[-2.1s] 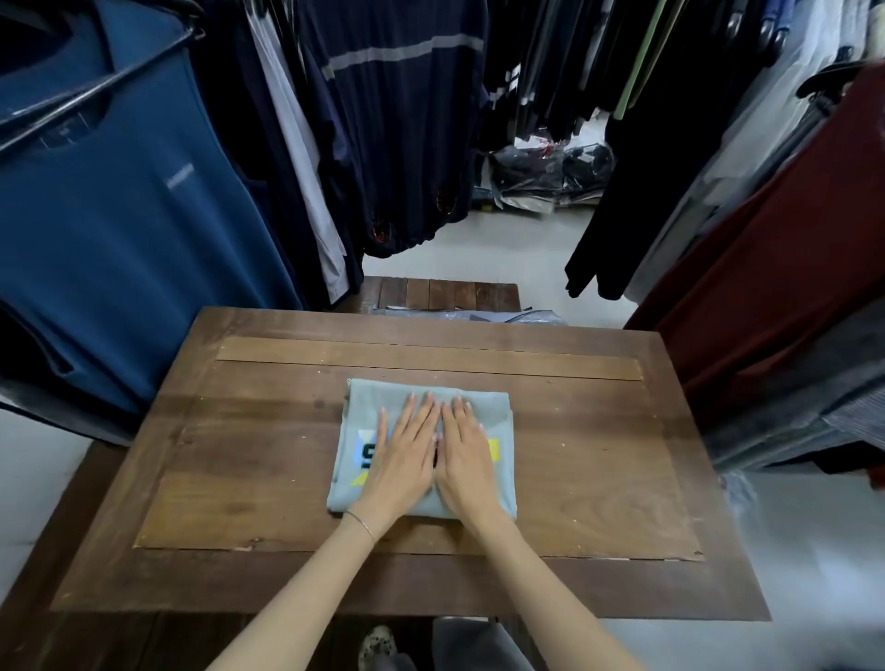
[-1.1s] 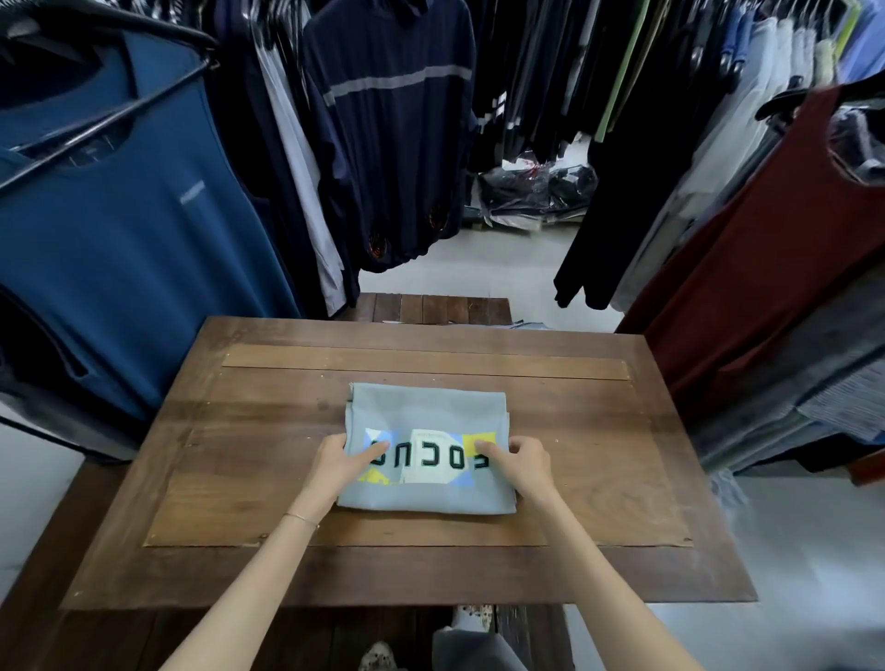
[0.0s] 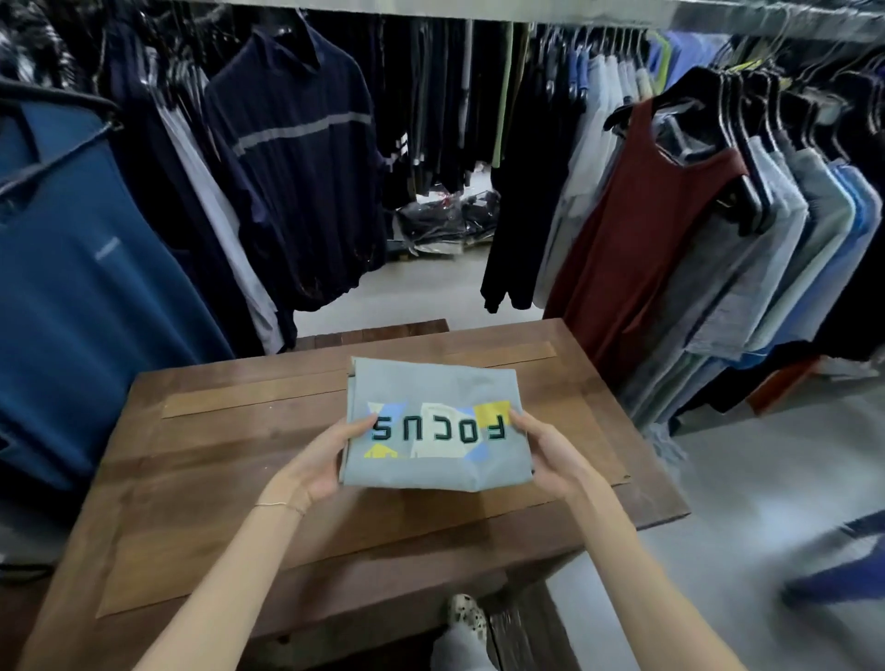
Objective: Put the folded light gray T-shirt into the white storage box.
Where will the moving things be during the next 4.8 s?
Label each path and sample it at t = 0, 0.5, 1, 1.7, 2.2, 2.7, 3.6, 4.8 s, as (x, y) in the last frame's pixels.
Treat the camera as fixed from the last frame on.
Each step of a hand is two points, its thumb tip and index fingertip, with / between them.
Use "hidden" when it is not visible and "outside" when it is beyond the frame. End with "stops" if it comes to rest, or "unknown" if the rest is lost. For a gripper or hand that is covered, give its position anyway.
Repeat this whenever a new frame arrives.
light gray FOCUS T-shirt: (436, 426) (566, 412) (815, 437) outside hidden hidden hidden hidden
left hand: (384, 415)/(397, 418) (515, 386)/(530, 389) (771, 390)/(780, 396) outside unknown
right hand: (506, 412)/(489, 405) (657, 425)/(635, 412) outside outside unknown

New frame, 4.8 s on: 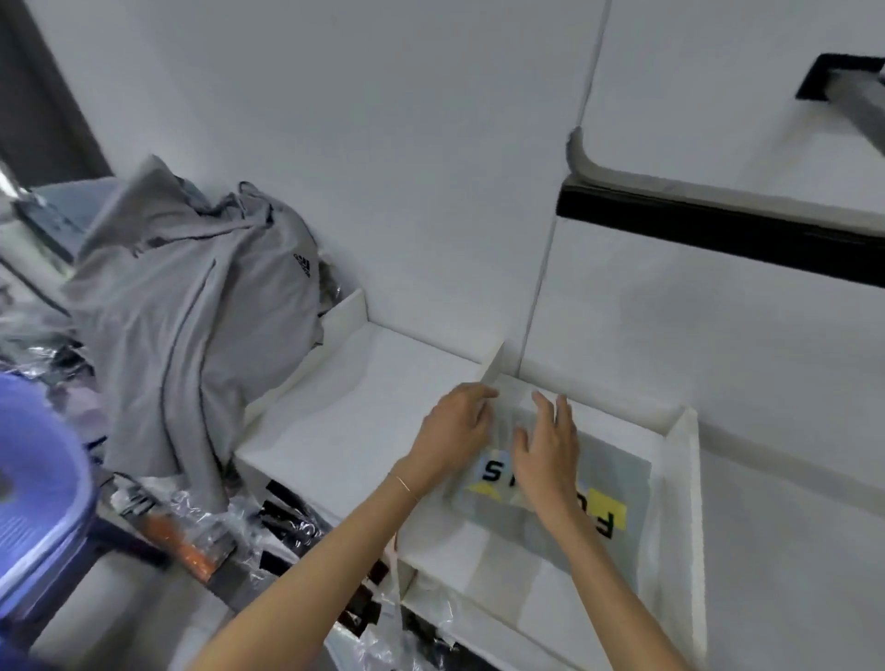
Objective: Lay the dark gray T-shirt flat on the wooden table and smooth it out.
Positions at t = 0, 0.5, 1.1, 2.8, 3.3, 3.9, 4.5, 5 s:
plain dark gray T-shirt: (173, 325) (173, 325) (178, 328) (55, 229) outside hidden hidden hidden
left hand: (485, 404)/(495, 389) (212, 326)/(224, 317) (141, 285)/(119, 274) outside unknown
right hand: (524, 428)/(537, 397) (250, 347)/(250, 325) (161, 335)/(169, 291) outside unknown

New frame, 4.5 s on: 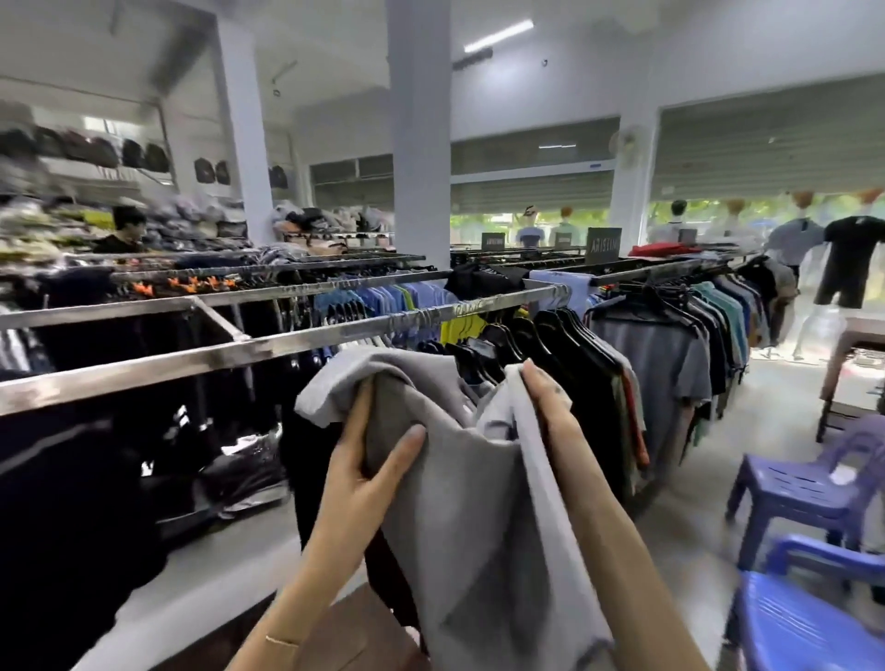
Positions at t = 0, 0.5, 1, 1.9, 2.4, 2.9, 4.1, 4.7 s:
plain dark gray T-shirt: (477, 512) (220, 614) outside outside outside outside outside outside
left hand: (424, 419)/(377, 367) (107, 461)/outside unknown
right hand: (515, 372)/(508, 403) (329, 483)/(325, 506) (114, 532)/(56, 630) outside outside (137, 625)/(74, 657) (235, 598)/(225, 603) outside

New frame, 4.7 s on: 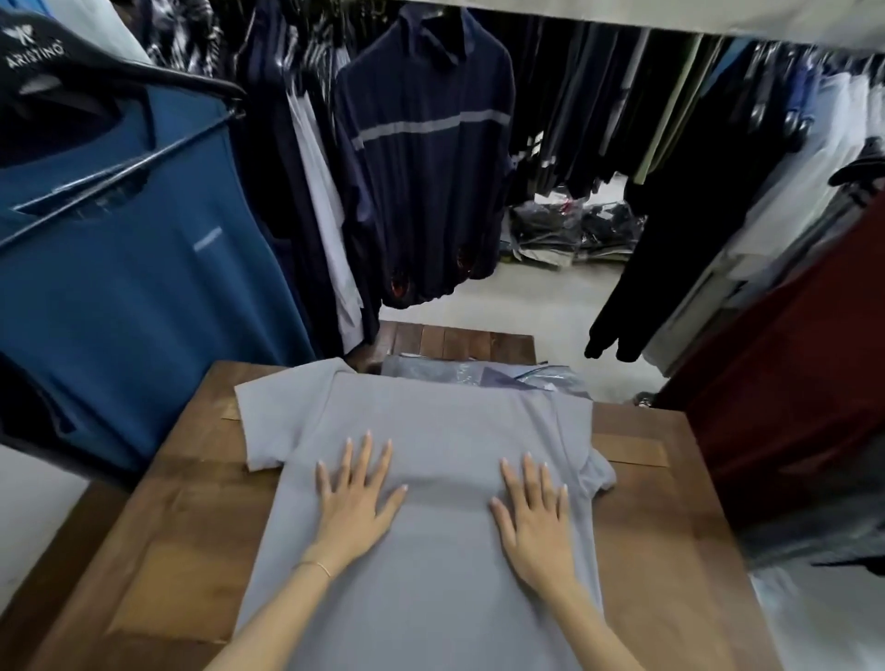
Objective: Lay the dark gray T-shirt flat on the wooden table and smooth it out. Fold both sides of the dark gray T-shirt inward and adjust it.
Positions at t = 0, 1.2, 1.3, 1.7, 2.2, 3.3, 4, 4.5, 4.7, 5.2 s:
plain dark gray T-shirt: (436, 519) (481, 571) (482, 571) (477, 563) (480, 559) (492, 538) (482, 524) (472, 527) (473, 531) (492, 545)
left hand: (402, 486)/(385, 447) (391, 578)/(354, 525) (392, 569)/(363, 514) (399, 576)/(409, 481) (398, 577)/(411, 473) (515, 515)/(517, 453) (444, 434)/(426, 393) (308, 444)/(279, 437) (301, 449)/(272, 461) (393, 458)/(377, 441)
right hand: (498, 495)/(504, 473) (556, 562)/(558, 502) (553, 564)/(559, 503) (561, 567)/(560, 499) (561, 561)/(562, 501) (645, 474)/(655, 450) (523, 457)/(533, 416) (522, 456)/(532, 415) (522, 457)/(532, 415) (395, 414)/(392, 440)

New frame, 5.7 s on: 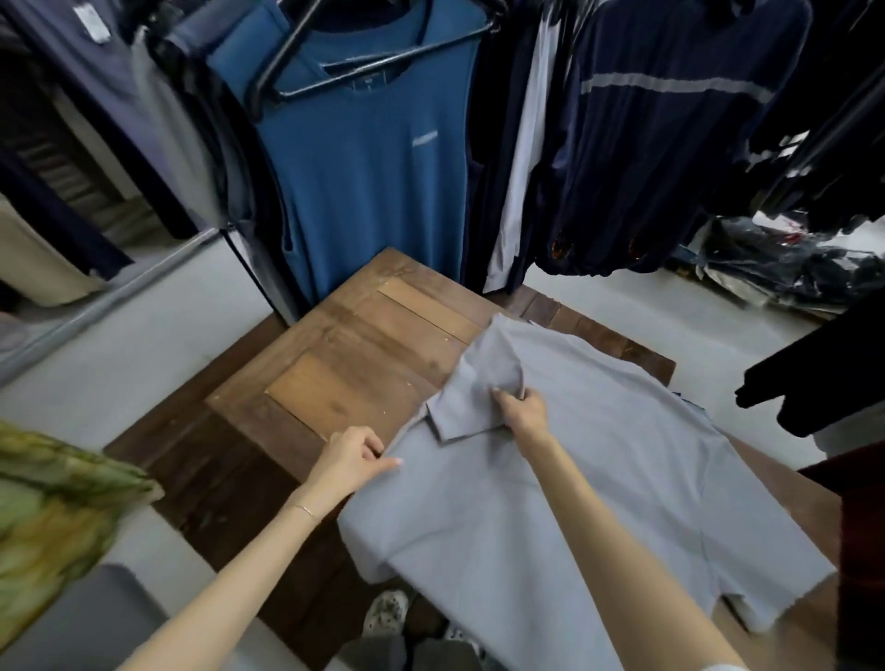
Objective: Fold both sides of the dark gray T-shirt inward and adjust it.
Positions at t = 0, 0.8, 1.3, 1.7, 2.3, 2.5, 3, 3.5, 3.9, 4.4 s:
plain dark gray T-shirt: (553, 484) (585, 532) (610, 543) (601, 551) (590, 550) (590, 546) (593, 523) (602, 504) (597, 509) (591, 535)
left hand: (402, 462)/(382, 454) (435, 533)/(432, 533) (515, 612)/(466, 625) (496, 572)/(478, 579) (495, 520)/(511, 469) (504, 466)/(516, 427) (554, 365)/(543, 358) (574, 343)/(559, 331) (568, 349)/(573, 329) (516, 499)/(533, 486)
right hand: (492, 391)/(498, 398) (584, 390)/(581, 388) (634, 469)/(633, 475) (637, 486)/(633, 488) (637, 491)/(634, 489) (639, 491)/(635, 494) (641, 465)/(644, 475) (648, 462)/(666, 470) (685, 465)/(700, 470) (537, 515)/(565, 528)

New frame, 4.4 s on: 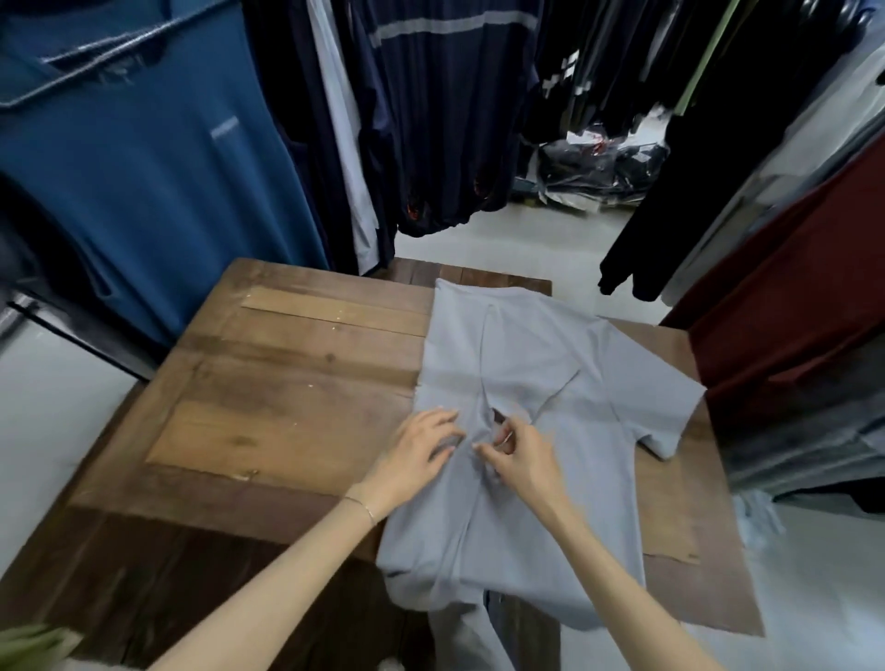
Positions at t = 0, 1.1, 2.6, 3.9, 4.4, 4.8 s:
plain dark gray T-shirt: (523, 443) (518, 490) (525, 470) (539, 414) (526, 425) (524, 423)
left hand: (451, 444)/(462, 426) (390, 570)/(391, 587) (487, 487)/(476, 433) (470, 296)/(490, 328) (474, 324)/(467, 302) (486, 305)/(472, 296)
right hand: (474, 449)/(500, 448) (434, 650)/(444, 637) (537, 482)/(535, 495) (513, 314)/(511, 328) (502, 406)/(522, 403) (501, 402)/(519, 400)

